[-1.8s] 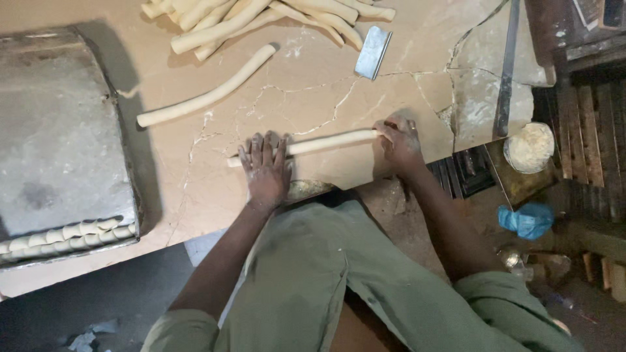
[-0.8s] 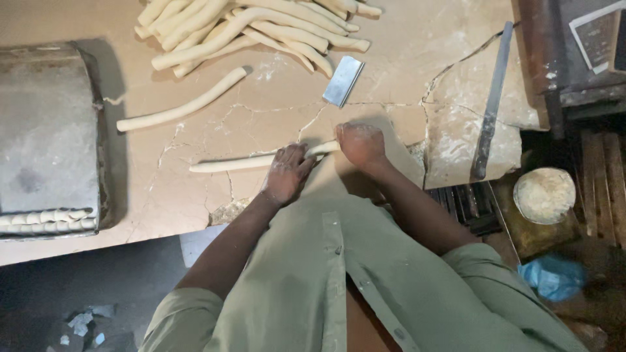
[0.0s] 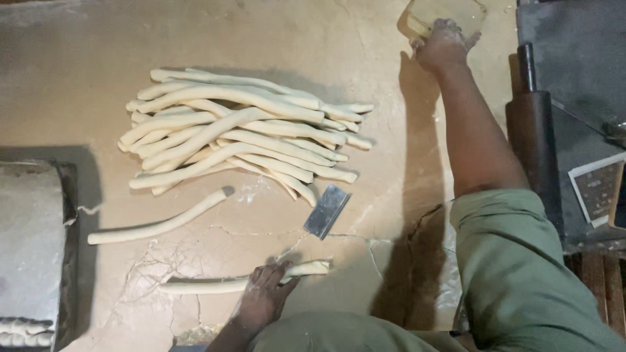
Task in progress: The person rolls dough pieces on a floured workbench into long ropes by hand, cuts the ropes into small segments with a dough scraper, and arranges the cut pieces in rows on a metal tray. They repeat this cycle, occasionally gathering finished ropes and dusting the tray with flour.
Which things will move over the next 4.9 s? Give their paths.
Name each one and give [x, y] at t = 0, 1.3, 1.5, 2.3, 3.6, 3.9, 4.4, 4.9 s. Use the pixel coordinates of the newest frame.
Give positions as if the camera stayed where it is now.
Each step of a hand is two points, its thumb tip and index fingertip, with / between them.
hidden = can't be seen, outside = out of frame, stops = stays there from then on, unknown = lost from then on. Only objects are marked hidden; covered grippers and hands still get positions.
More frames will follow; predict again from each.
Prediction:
dough rope: [245, 284] [248, 278] [247, 272] [237, 250] [230, 252] [254, 282] [260, 245] [267, 304]
metal dough scraper: [327, 211] [327, 211] [327, 211] [327, 211] [325, 216] [338, 223] stops
left hand: [283, 295]/[296, 279] [274, 289]/[270, 257] [269, 278]/[266, 247] [248, 232]/[242, 204] [256, 243]/[253, 216] [276, 311]/[276, 281] [258, 228]/[249, 198] [232, 318]/[231, 289]
right hand: [409, 36]/[439, 13] [286, 297]/[280, 283] [293, 292]/[284, 274] [308, 242]/[292, 228] [266, 244]/[255, 226] [298, 305]/[289, 290] [278, 227]/[279, 200] [244, 322]/[245, 298]

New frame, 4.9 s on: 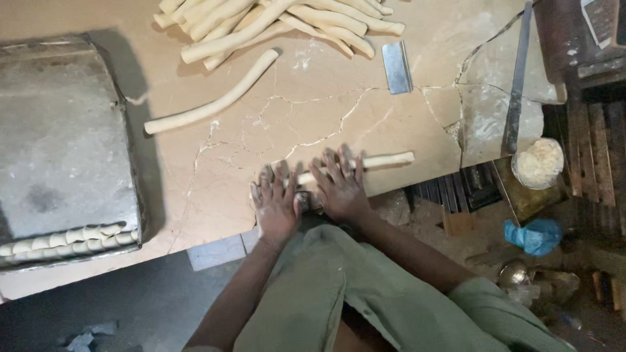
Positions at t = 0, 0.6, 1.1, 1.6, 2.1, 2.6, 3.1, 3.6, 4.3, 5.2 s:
dough rope: [335, 169] [329, 173] [318, 134] [334, 167] [321, 158] [307, 162] [311, 161] [324, 158] [319, 159] [317, 159]
metal dough scraper: [397, 67] [397, 67] [397, 67] [397, 67] [383, 80] [260, 165] [285, 156] [307, 154] [345, 152] [383, 145]
left hand: [301, 194]/[296, 163] [282, 209]/[283, 178] [244, 120]/[217, 92] [294, 195]/[272, 172] [254, 174]/[248, 159] [250, 180]/[244, 164] [261, 180]/[259, 157] [284, 175]/[282, 155] [319, 170]/[316, 149] [367, 161]/[364, 138]
right hand: [316, 190]/[314, 165] [377, 187]/[385, 162] [360, 104]/[376, 73] [377, 129]/[401, 97] [376, 79]/[378, 69] [271, 189]/[270, 154] [285, 172]/[291, 143] [311, 170]/[321, 137] [345, 167]/[354, 138] [386, 158]/[398, 128]

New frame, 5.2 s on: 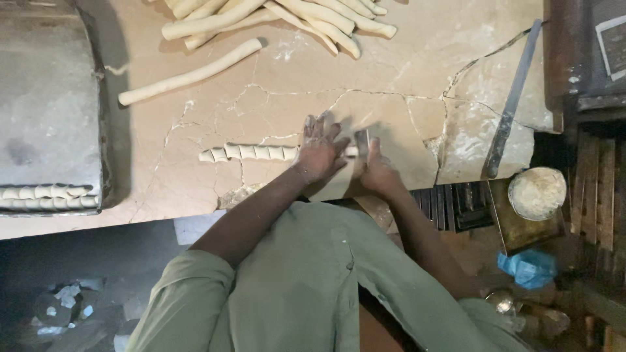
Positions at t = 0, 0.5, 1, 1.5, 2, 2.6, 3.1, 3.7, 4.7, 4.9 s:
dough rope: [289, 154] [297, 154] [295, 153] [284, 153] [268, 146] [47, 181] [59, 180] [51, 179] stops
dough rope: [194, 76] [194, 76] [194, 76] [194, 76] [194, 76] [194, 76] [194, 76] [194, 76] [194, 76] [206, 81]
metal dough scraper: [363, 150] [393, 146] [402, 132] [401, 132] [407, 128] stops
left hand: [344, 163]/[345, 139] [362, 163]/[361, 147] [368, 163]/[369, 147] [337, 166]/[335, 137] [255, 154]/[253, 128] [51, 193]/[38, 169] [64, 178]/[43, 158] [354, 165]/[362, 143] [184, 125]/[177, 96] [216, 90]/[216, 77]
right hand: [365, 163]/[383, 135] [384, 155]/[401, 146] [391, 147]/[418, 126] [396, 136]/[424, 128] [277, 159]/[274, 135] [106, 177]/[87, 163] [166, 181]/[154, 159] [362, 164]/[370, 145] [262, 81]/[261, 56] [252, 70]/[243, 49]

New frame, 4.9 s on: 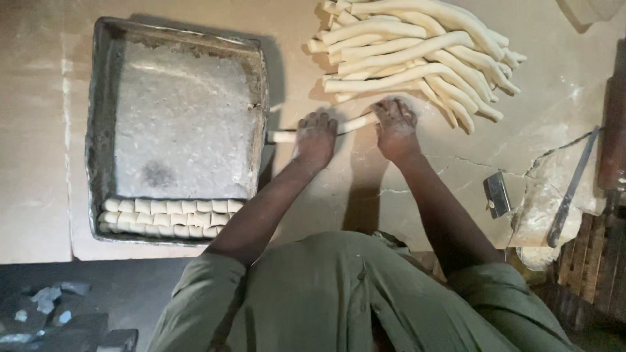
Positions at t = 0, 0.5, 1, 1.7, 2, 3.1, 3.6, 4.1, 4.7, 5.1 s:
dough rope: [335, 128] [385, 192] [385, 166] [383, 185] [386, 175] [382, 202] [374, 194] [374, 198] [369, 198] [368, 196]
metal dough scraper: [497, 195] [497, 195] [497, 195] [497, 195] [497, 195] [497, 195] [488, 182] [486, 189] [483, 190] [496, 187]
left hand: [332, 134]/[333, 122] [371, 223]/[379, 196] [396, 131]/[394, 99] [374, 181]/[379, 148] [359, 163]/[369, 132] [339, 211]/[335, 183] [339, 204]/[332, 177] [339, 211]/[328, 182] [302, 213]/[302, 183] [305, 212]/[304, 185]
right hand: [379, 126]/[376, 106] [419, 221]/[424, 205] [417, 124]/[441, 95] [384, 167]/[400, 143] [412, 156]/[430, 136] [407, 223]/[421, 196] [468, 190]/[515, 183] [483, 185]/[493, 188] [465, 181]/[501, 182] [497, 175]/[502, 163]

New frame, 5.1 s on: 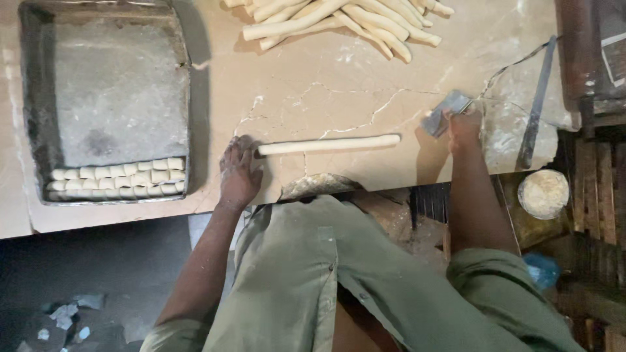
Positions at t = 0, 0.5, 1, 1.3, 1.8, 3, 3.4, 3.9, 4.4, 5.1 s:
metal dough scraper: [446, 112] [374, 143] [285, 178] [273, 146] [309, 140] [353, 143] [377, 140] [400, 137] [410, 132] [425, 139]
small dough ball: [424, 115] [416, 95] [416, 95] [416, 95] [416, 95] [416, 95] [416, 95] [416, 95] [416, 95] [398, 104]
left hand: [260, 172]/[253, 143] [258, 168]/[247, 136] [259, 169]/[257, 141] [271, 162]/[267, 143] [283, 160]/[282, 139] [337, 158]/[336, 138] [352, 159]/[351, 138] [371, 156]/[370, 132] [377, 154]/[374, 135] [396, 113]/[391, 103]
right hand: [442, 98]/[450, 89] [379, 126]/[372, 126] [300, 186]/[301, 168] [287, 167]/[290, 132] [310, 158]/[321, 128] [362, 161]/[373, 134] [376, 157]/[385, 134] [397, 150]/[413, 121] [408, 145]/[412, 124] [401, 104]/[396, 102]

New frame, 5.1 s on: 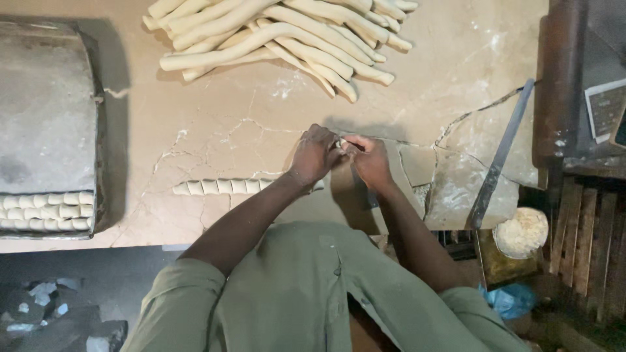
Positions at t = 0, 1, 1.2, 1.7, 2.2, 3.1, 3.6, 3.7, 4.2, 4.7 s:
dough rope: [248, 186] [249, 185] [237, 169] [40, 185] [27, 189] stops
dough rope: hidden hidden hidden outside outside outside outside outside [280, 176] [273, 153]
small dough ball: [340, 145] [383, 109] stops
left hand: [342, 152]/[338, 140] [243, 199]/[236, 170] [238, 178]/[236, 154] [37, 196]/[32, 171] [140, 182]/[134, 151] [254, 31]/outside outside outside [256, 218]/[255, 188] [299, 127]/[296, 92]
right hand: [344, 145]/[342, 140] [282, 200]/[285, 174] [267, 180]/[268, 161] [103, 194]/[89, 168] [228, 179]/[237, 153] [348, 55]/[359, 31] [317, 13]/outside [320, 15]/outside [312, 222]/[319, 195] [312, 110]/[320, 79]

